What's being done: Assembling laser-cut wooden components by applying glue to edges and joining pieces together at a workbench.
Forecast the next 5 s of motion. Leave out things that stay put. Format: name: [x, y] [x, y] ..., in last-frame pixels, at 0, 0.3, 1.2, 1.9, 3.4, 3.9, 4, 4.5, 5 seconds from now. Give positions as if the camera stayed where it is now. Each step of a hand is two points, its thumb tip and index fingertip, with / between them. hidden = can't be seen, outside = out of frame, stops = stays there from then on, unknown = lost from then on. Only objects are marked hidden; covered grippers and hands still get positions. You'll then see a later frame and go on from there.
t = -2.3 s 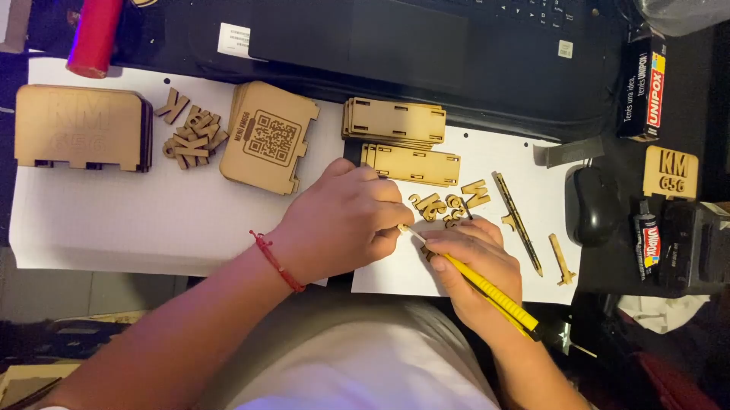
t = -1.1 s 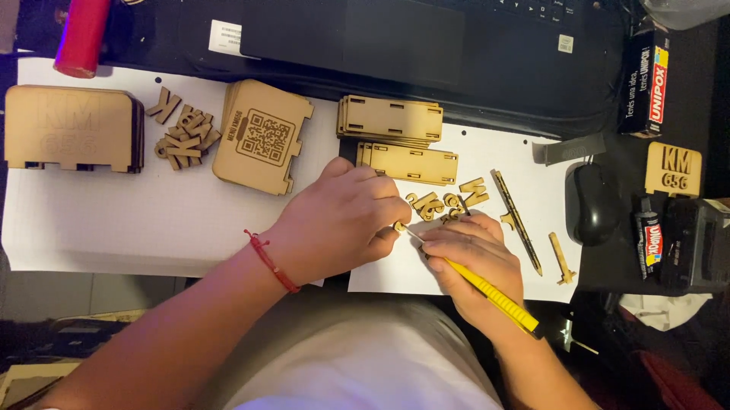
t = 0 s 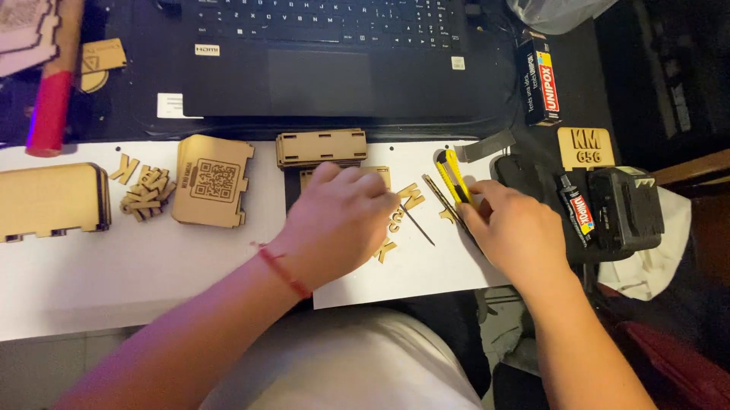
black pencil: [447, 206] [447, 206] [474, 208] [451, 245] [467, 226] [462, 228] [461, 228] [453, 232] [453, 231]
small wooden number 6: hidden hidden hidden [390, 228] [350, 231] stops
left hand: [378, 217]/[381, 216] [390, 206]/[391, 204] [375, 234]/[383, 229] [373, 224]/[387, 224] [186, 241]/[192, 232] [143, 238]/[147, 236] [140, 227]/[148, 222] [73, 230]/[56, 173] [141, 203]/[152, 170]
right hand: [466, 211]/[475, 191] [464, 213]/[474, 197] [459, 220]/[474, 189] [406, 236]/[417, 233] [449, 218]/[455, 222] [440, 226]/[447, 228] [439, 228]/[445, 229] [438, 229]/[440, 231] [435, 229]/[438, 231]

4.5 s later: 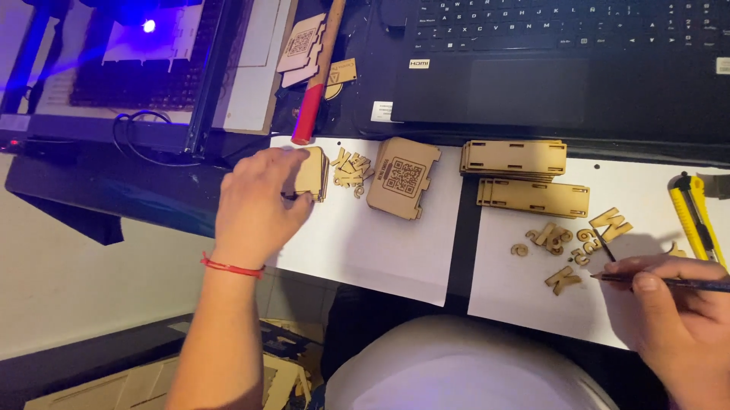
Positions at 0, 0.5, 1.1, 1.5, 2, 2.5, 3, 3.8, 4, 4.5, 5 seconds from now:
black pencil: [670, 282] [671, 281] [681, 284] outside outside [711, 268] outside [706, 266] outside outside outside
wooden letter K: [562, 280] [562, 280] [562, 280] [562, 280] [562, 280] [562, 280] [562, 280] [360, 167] [351, 162] hidden hidden
wooden letter K: [549, 237] [549, 237] [549, 237] [549, 237] [552, 235] [343, 152] hidden hidden hidden hidden hidden
left hand: [305, 197]/[303, 155] [346, 185]/[358, 161] [338, 163]/[355, 139] [543, 252]/[555, 240] [550, 240]/[560, 228] [324, 156]/[332, 148] [456, 210]/[455, 207] [362, 181]/[349, 177] [353, 174]/[338, 158] [578, 263]/[583, 254] [582, 260]/[565, 255]
right hand: [645, 273]/[648, 276] [641, 272]/[644, 275] [640, 268]/[626, 275] [690, 267]/[691, 266] [694, 258]/[689, 262] [692, 262]/[692, 260] [705, 259]/[699, 255] [711, 261]/[703, 250] [710, 264]/[712, 253] [714, 256]/[706, 258] [714, 257]/[698, 259]

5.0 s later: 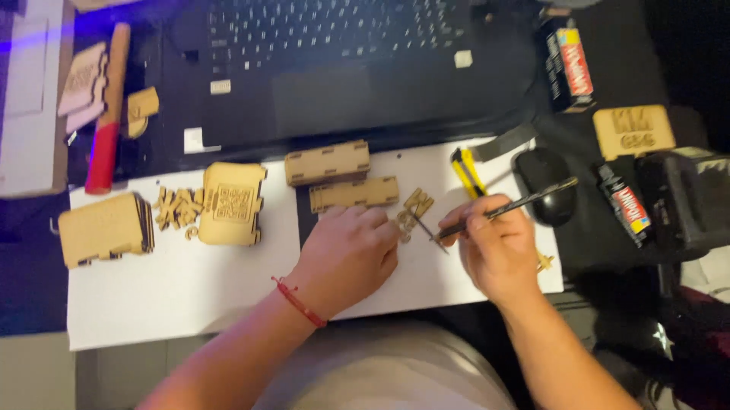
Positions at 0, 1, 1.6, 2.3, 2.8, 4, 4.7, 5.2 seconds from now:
black pencil: [506, 208] [498, 219] [492, 237] [429, 254] [467, 240] [484, 246] [466, 242] [489, 233]
small wooden number 5: [363, 225] [363, 225] [363, 225] [363, 225] hidden hidden [167, 242] [165, 232]
left hand: [398, 243]/[387, 242] outside [338, 252]/[341, 227] [346, 254]/[352, 250] [354, 233]/[365, 233] [346, 243]/[346, 244] [164, 248]/[160, 247] [144, 232]/[159, 220]
right hand: [470, 217]/[466, 220] [467, 222]/[457, 234] [440, 232]/[445, 230] [382, 245]/[385, 248] [421, 234]/[425, 236] [434, 248]/[437, 242] [439, 243]/[440, 240] [448, 237]/[449, 236]

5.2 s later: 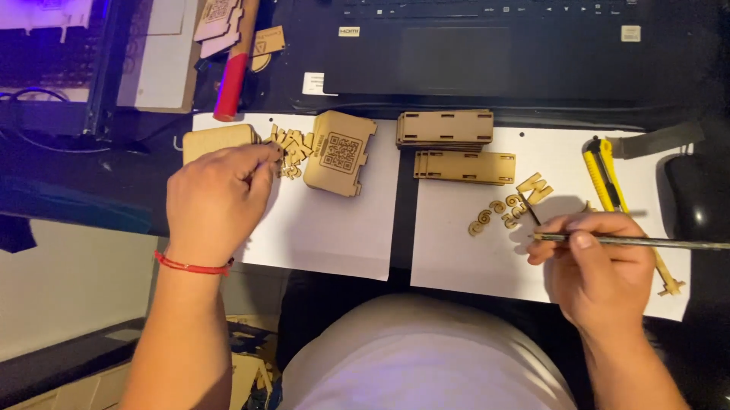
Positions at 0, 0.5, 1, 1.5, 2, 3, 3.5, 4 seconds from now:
black pencil: [633, 240] [656, 238] [667, 256] [693, 252] [711, 258] outside outside [634, 252]
thin dark wooden strip: [530, 210] [530, 210] [530, 210] [550, 207] [556, 209] outside hidden hidden
left hand: [264, 164]/[277, 155] [465, 219]/[467, 217] [507, 223]/[512, 209] [510, 227]/[509, 218] [505, 241]/[507, 232] [503, 250]/[490, 242] [510, 253]/[505, 243] [328, 187]/[330, 188]
right hand: [576, 234]/[574, 234] [605, 223]/[602, 216] [609, 230]/[590, 234] [639, 233]/[615, 235] [679, 241]/[658, 235] outside outside [647, 237]/[639, 224]

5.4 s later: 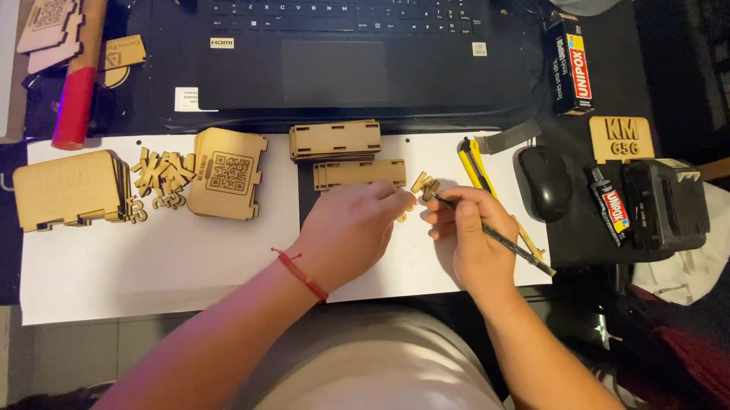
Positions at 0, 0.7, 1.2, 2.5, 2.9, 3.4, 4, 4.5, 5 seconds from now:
black pencil: [495, 235] [502, 229] [434, 265] [425, 265] [464, 260] [457, 232] [438, 225] stops
small wooden numeral: [379, 223] [379, 223] [379, 223] [379, 223] [398, 226] [376, 221] stops
left hand: [387, 216]/[404, 203] [382, 212]/[373, 223] [358, 240]/[366, 249] [360, 237]/[364, 241] [386, 232]/[391, 224] [358, 226]/[368, 219] stops
right hand: [465, 199]/[440, 198] [454, 212]/[450, 201] [401, 230]/[403, 218] [402, 218]/[398, 216] [409, 222]/[416, 215] [410, 213]/[394, 199] [388, 222]/[385, 219] [388, 226]/[384, 224] [394, 217]/[390, 218]

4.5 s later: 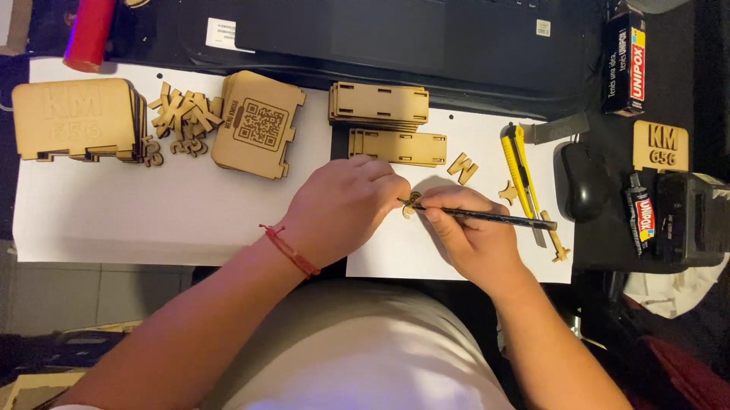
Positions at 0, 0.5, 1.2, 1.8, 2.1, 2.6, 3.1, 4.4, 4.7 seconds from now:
black pencil: [481, 215] [486, 211] [479, 219] [477, 222] [501, 222] [496, 238] [475, 232] [442, 231] [442, 224]
left hand: [383, 199]/[395, 192] [390, 203]/[398, 196] [385, 197]/[389, 199] [387, 200]/[393, 197] [390, 203]/[391, 205] [390, 218]/[399, 203] [398, 214]/[397, 196] [391, 205]/[394, 198] [391, 208]/[395, 197]
right hand: [425, 207]/[421, 204] [434, 198]/[428, 199] [423, 203]/[419, 202] [428, 204]/[423, 203] [443, 206]/[438, 205] [445, 209]/[431, 205] [436, 203]/[427, 199] [400, 216]/[417, 211] [413, 205]/[421, 206]

